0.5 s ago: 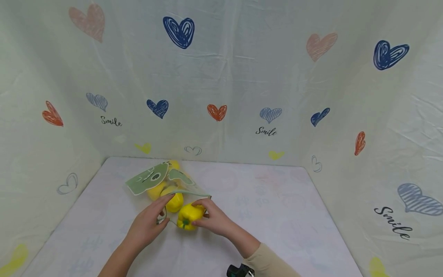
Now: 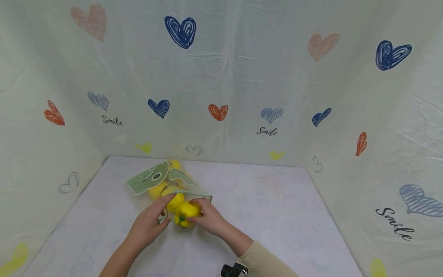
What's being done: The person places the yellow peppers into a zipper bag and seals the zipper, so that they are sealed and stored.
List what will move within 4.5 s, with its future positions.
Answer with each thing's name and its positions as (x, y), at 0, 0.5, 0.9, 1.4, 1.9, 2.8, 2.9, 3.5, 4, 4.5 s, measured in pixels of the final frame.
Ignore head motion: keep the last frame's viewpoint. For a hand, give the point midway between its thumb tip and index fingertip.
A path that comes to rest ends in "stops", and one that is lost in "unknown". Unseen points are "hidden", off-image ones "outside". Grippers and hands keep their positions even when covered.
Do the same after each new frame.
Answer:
yellow bell pepper: (188, 214) (186, 212) (185, 211) (184, 209) (181, 207) (179, 201) stops
left hand: (169, 210) (169, 211) (170, 211) (170, 211) (171, 211) (169, 211) (169, 211) (170, 213) (170, 222) (166, 228)
right hand: (184, 213) (183, 211) (182, 210) (180, 209) (177, 207) (173, 198) (173, 198) (172, 197) (176, 201) (182, 207)

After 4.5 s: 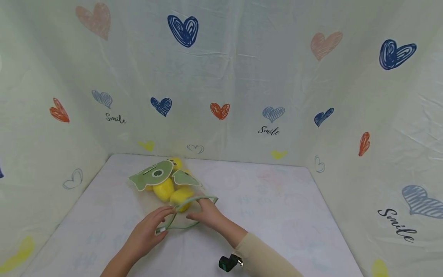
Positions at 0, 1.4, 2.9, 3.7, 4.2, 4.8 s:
left hand: (167, 225) (156, 237) (154, 236) (153, 232) stops
right hand: (184, 205) (180, 225) (160, 234) (156, 230) stops

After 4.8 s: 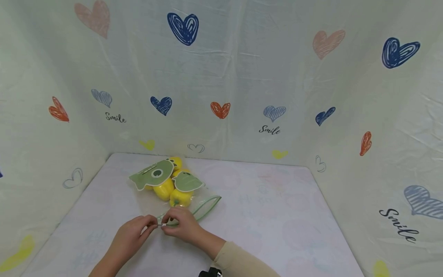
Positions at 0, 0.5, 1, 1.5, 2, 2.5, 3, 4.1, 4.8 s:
right hand: (158, 228) (161, 227) (171, 224) (180, 219) (187, 216) (195, 213) (201, 208) (210, 199) (215, 197)

